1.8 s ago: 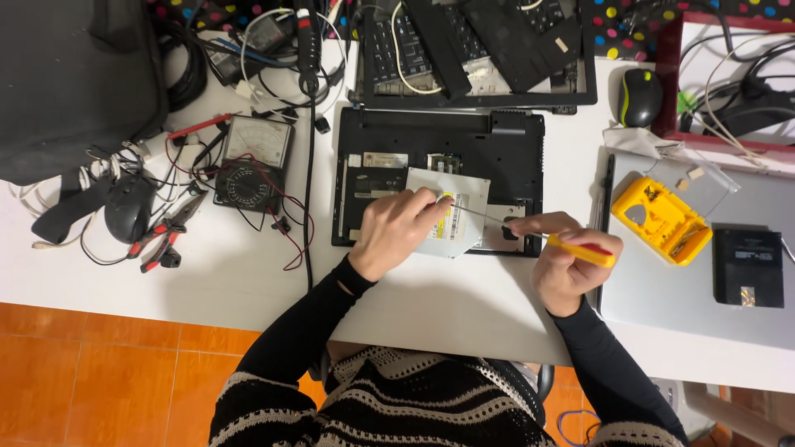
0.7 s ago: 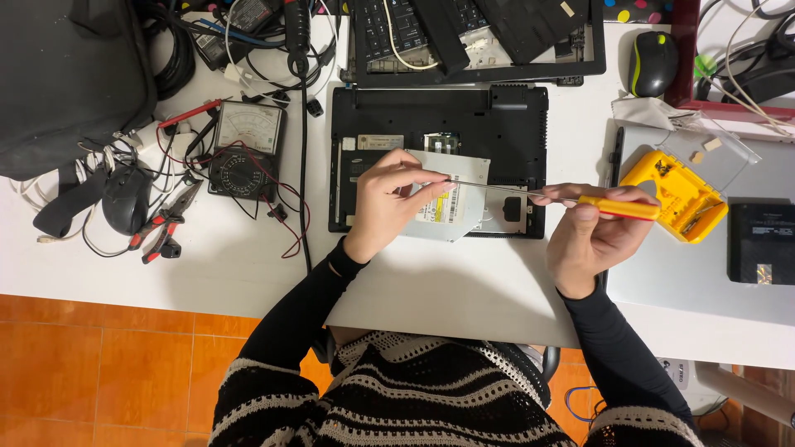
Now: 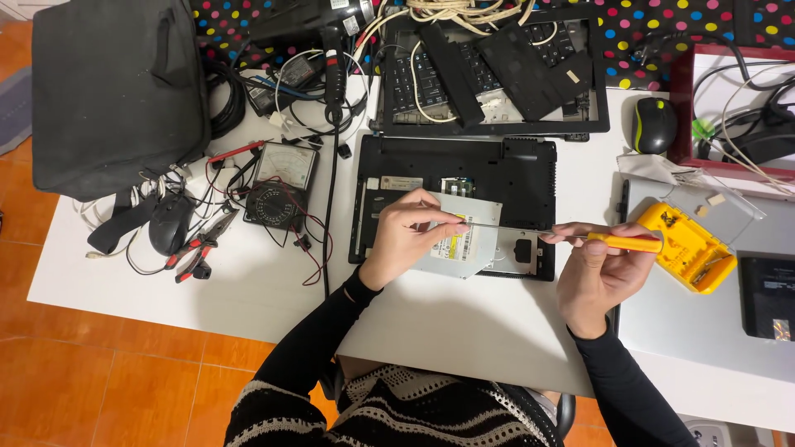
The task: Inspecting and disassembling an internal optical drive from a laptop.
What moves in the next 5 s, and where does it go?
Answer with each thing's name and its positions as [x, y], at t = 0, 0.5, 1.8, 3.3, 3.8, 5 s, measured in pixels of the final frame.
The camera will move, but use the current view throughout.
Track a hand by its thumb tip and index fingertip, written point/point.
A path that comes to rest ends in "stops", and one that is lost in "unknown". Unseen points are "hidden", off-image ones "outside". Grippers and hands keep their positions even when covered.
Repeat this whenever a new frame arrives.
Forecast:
yellow and red screwdriver: [581, 237] [585, 236] [657, 283] [511, 247] [526, 253] [521, 257]
left hand: [462, 229]/[460, 219] [463, 234]/[460, 224] [467, 233]/[467, 223] [461, 246]/[466, 243] [475, 246]/[477, 239] [467, 241]/[466, 238]
right hand: [598, 242]/[613, 236] [595, 243]/[612, 234] [607, 256]/[613, 248] [480, 256]/[486, 238] [489, 252]/[499, 242] [479, 267]/[480, 245]

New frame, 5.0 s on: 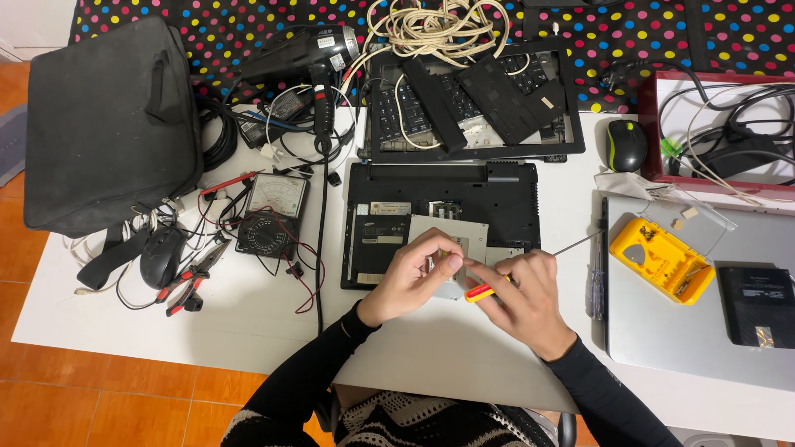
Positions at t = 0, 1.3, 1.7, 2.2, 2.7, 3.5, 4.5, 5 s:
yellow and red screwdriver: [512, 276] [516, 254] [506, 262] [506, 262] [507, 262] [512, 261] [514, 241] [441, 187]
left hand: [459, 263]/[459, 260] [407, 212]/[412, 212] [409, 212]/[411, 211] [410, 212]/[411, 211] [410, 211]/[409, 208] [404, 219]/[412, 215] [413, 221]/[412, 219] [404, 218]/[406, 217]
right hand: [473, 288]/[473, 266] [519, 262]/[518, 252] [513, 268]/[512, 258] [511, 269]/[512, 261] [512, 269]/[511, 260] [518, 265]/[514, 257] [516, 234]/[540, 234] [436, 174]/[445, 175]

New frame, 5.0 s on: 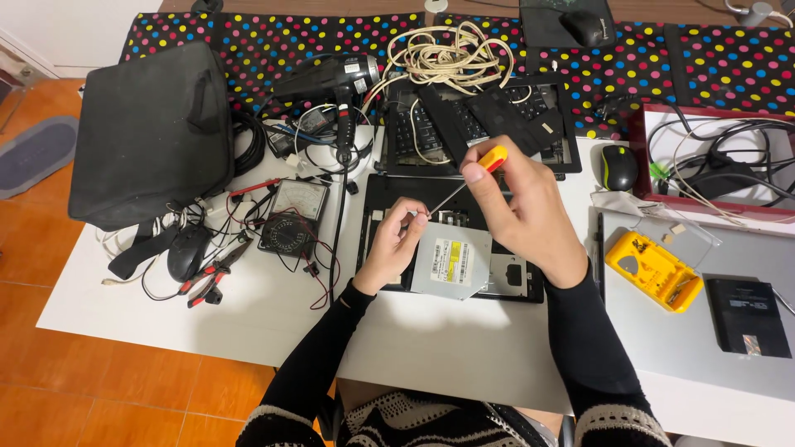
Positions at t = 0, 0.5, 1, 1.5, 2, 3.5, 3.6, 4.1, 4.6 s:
yellow and red screwdriver: [472, 180] [456, 169] [456, 159] [463, 158] [462, 158] [469, 154] stops
right hand: [468, 167]/[476, 169] [449, 166]/[455, 122] [454, 159]/[456, 108] [461, 155]/[466, 104] [460, 152]/[468, 101] [468, 143]/[477, 93] stops

